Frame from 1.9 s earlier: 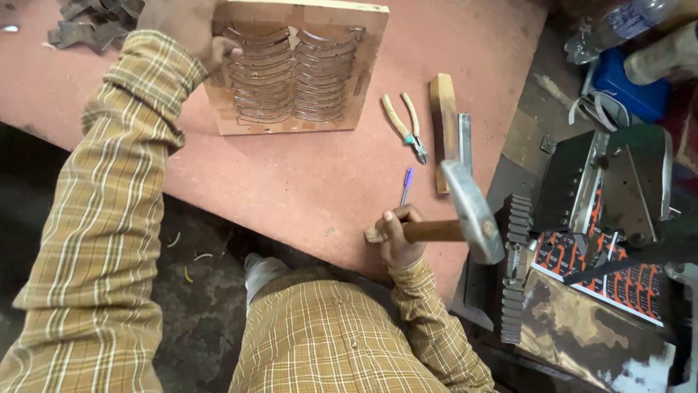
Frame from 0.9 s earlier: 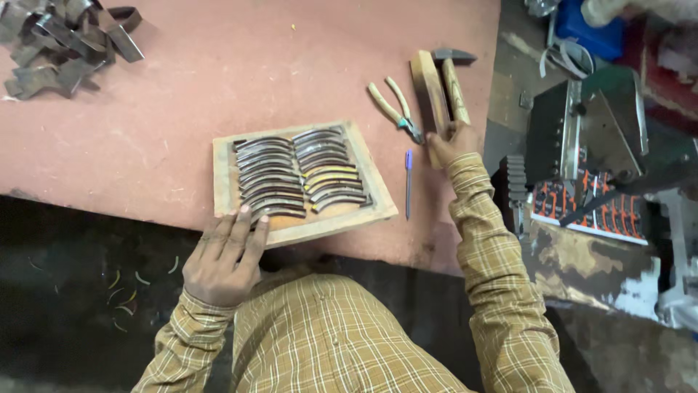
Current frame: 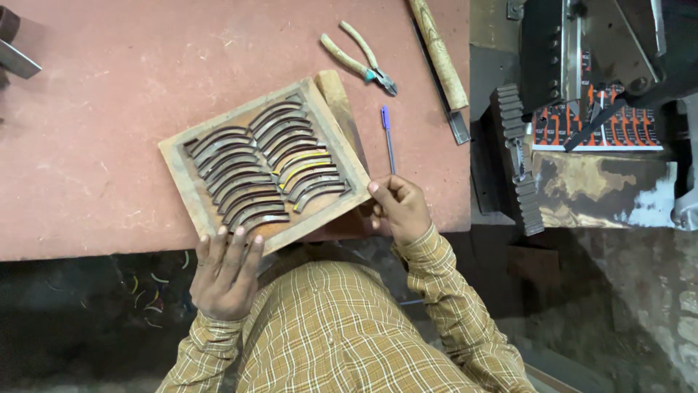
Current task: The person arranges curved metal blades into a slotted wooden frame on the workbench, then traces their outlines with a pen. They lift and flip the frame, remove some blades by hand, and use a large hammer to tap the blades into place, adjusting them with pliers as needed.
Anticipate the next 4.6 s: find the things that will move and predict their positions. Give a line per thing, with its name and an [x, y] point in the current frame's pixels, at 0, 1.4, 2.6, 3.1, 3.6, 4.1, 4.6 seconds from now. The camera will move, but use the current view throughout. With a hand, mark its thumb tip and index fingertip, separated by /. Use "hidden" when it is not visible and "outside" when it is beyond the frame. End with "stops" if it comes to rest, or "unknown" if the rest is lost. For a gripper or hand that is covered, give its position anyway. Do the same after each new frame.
slotted wooden frame with curved blades: [265, 166] [280, 153] [271, 153] stops
wooden-handled hammer: [434, 42] [434, 42] [479, 6] [526, 167] [476, 187] [677, 257] [504, 250]
long wooden block: [347, 136] [367, 208] stops
flat steel chisel bar: [449, 109] [441, 116] [264, 242] [267, 231] [298, 246] [295, 254] [167, 352]
left hand: [243, 258]/[257, 237] [280, 228]/[271, 195] [382, 158]/[373, 160] [416, 157]/[399, 176] [423, 176]/[395, 182] [420, 174]/[391, 178] [373, 178]/[342, 200]
right hand: [374, 185]/[371, 192] [454, 167]/[455, 177] [470, 14]/[471, 8] [496, 173]/[522, 133] [530, 190]/[534, 159] [504, 194]/[524, 168] [501, 248]/[510, 203]

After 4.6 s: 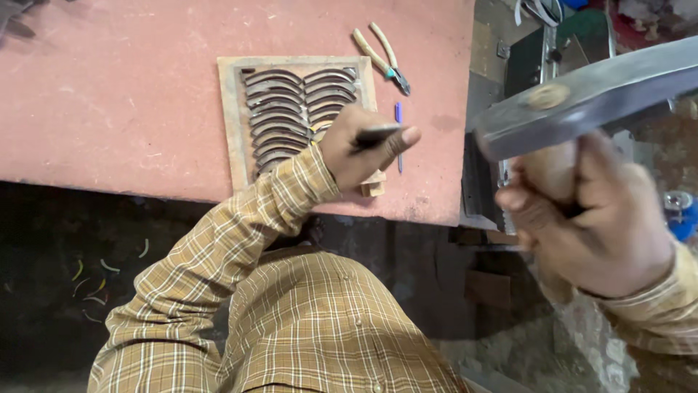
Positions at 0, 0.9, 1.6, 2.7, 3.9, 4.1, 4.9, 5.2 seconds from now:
wooden-handled hammer: [554, 153] [498, 140] [615, 73] [551, 154] [598, 120] [533, 124] [450, 130] [447, 132]
flat steel chisel bar: [374, 135] [375, 124] [376, 123] [391, 123] [406, 139] [398, 128] [365, 145] [366, 148]
left hand: [417, 134]/[378, 158] [396, 125]/[369, 141] [394, 127]/[377, 140] [424, 133]/[388, 147] [432, 149]/[404, 158] [425, 135]/[392, 150] [395, 136]/[369, 153] [396, 137]/[370, 152]
right hand: [519, 194]/[529, 160] [475, 176]/[492, 122] [505, 129]/[514, 96] [529, 188]/[553, 137] [541, 148]/[541, 143] [516, 168]/[531, 140] [458, 124]/[477, 119] [476, 139]/[494, 126]

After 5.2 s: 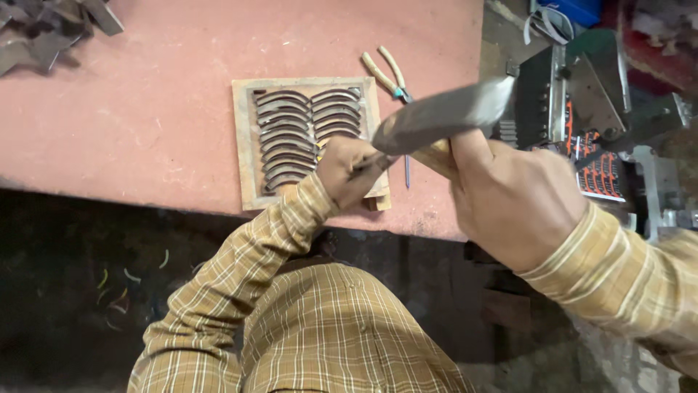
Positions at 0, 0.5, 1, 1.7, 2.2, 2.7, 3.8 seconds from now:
wooden-handled hammer: [438, 147] [518, 153] [546, 123] [438, 141] [509, 137] [467, 163] [511, 131]
flat steel chisel bar: [368, 163] [393, 147] [406, 148] [361, 158] [388, 162] [395, 170] [407, 141]
left hand: [396, 152]/[372, 167] [424, 161]/[405, 167] [434, 158]/[402, 168] [391, 152]/[374, 174] [417, 167]/[389, 188] [428, 176]/[405, 183] [436, 153]/[405, 157]
right hand: [465, 154]/[481, 142] [510, 194]/[522, 156] [505, 147]/[512, 127] [458, 147]/[461, 134] [497, 166]/[510, 146] [479, 185]/[490, 168] [522, 152]/[524, 133]

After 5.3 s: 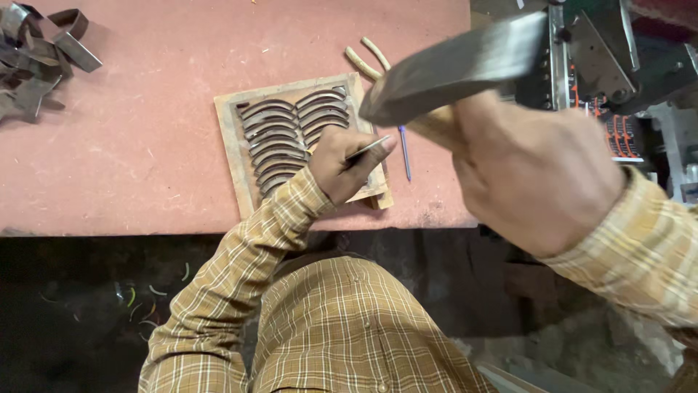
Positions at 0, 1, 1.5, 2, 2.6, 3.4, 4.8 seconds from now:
wooden-handled hammer: [442, 115] [440, 133] [514, 125] [510, 129] [563, 78] [427, 118] [432, 148]
flat steel chisel bar: [366, 150] [375, 148] [369, 128] [381, 134] [392, 130] [346, 137] [353, 144]
left hand: [391, 143]/[371, 163] [412, 154]/[382, 168] [409, 133]/[364, 155] [414, 142]/[370, 154] [422, 136]/[385, 149] [381, 127]/[361, 145] [400, 153]/[407, 137]
right hand: [454, 130]/[469, 108] [464, 139]/[470, 118] [511, 158]/[528, 141] [514, 166]/[516, 129] [506, 126]/[496, 97] [437, 134]/[449, 116] [465, 156]/[478, 141]

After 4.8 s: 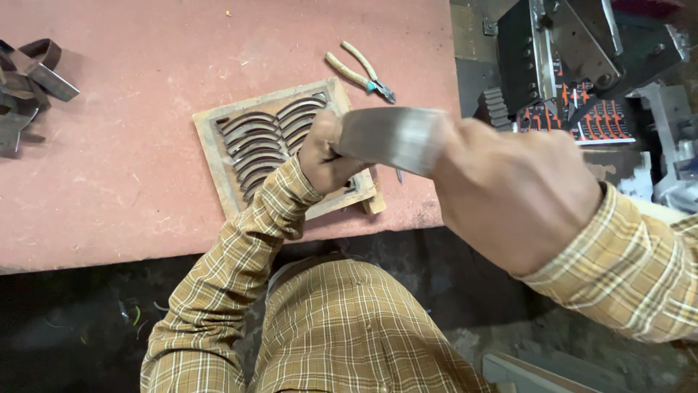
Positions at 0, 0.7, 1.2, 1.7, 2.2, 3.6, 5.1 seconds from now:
wooden-handled hammer: [409, 151] [439, 126] [384, 140] [370, 143] [406, 130] [421, 113] [390, 97]
flat steel chisel bar: [334, 151] [365, 156] [318, 159] [315, 163] [310, 129] [334, 127] [319, 136]
left hand: [382, 156]/[388, 140] [399, 158]/[378, 175] [356, 143]/[359, 141] [350, 143]/[351, 148] [341, 123]/[332, 139] [374, 125]/[374, 125] [351, 124]/[323, 151]
right hand: [442, 157]/[454, 140] [449, 148]/[459, 123] [416, 155]/[424, 126] [391, 142]/[397, 124] [420, 157]/[425, 121] [449, 156]/[448, 105] [375, 114]/[382, 97]

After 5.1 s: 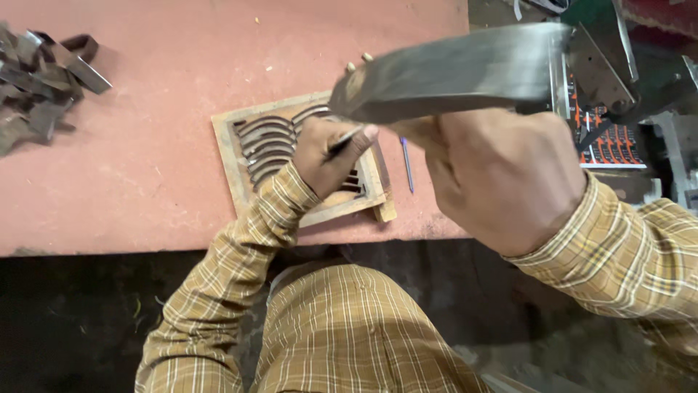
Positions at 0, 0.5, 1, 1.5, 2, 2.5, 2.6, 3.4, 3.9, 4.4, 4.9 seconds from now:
wooden-handled hammer: [425, 111] [459, 131] [440, 130] [466, 132] [481, 132] [458, 129] [454, 128] [438, 110] [473, 60] [380, 112] [466, 106]
flat steel chisel bar: [341, 144] [362, 130] [374, 137] [358, 107] [371, 109] [364, 109] [364, 108] [373, 115] [339, 113] [330, 130] [362, 116]
left hand: [374, 134]/[344, 159] [407, 135]/[407, 127] [411, 141]/[398, 145] [399, 117]/[370, 141] [411, 121]/[394, 137] [402, 115]/[383, 135] [404, 116]/[384, 134] [413, 118]/[392, 129] [369, 100]/[339, 130] [371, 114]/[366, 123] [404, 123]/[406, 112]
right hand: [409, 126]/[417, 110] [469, 159]/[479, 133] [459, 154]/[463, 122] [482, 159]/[497, 136] [491, 163]/[502, 137] [475, 166]/[486, 134] [476, 162]/[486, 125] [464, 139]/[466, 103] [438, 101]/[456, 73] [406, 120]/[412, 93] [449, 126]/[452, 86]

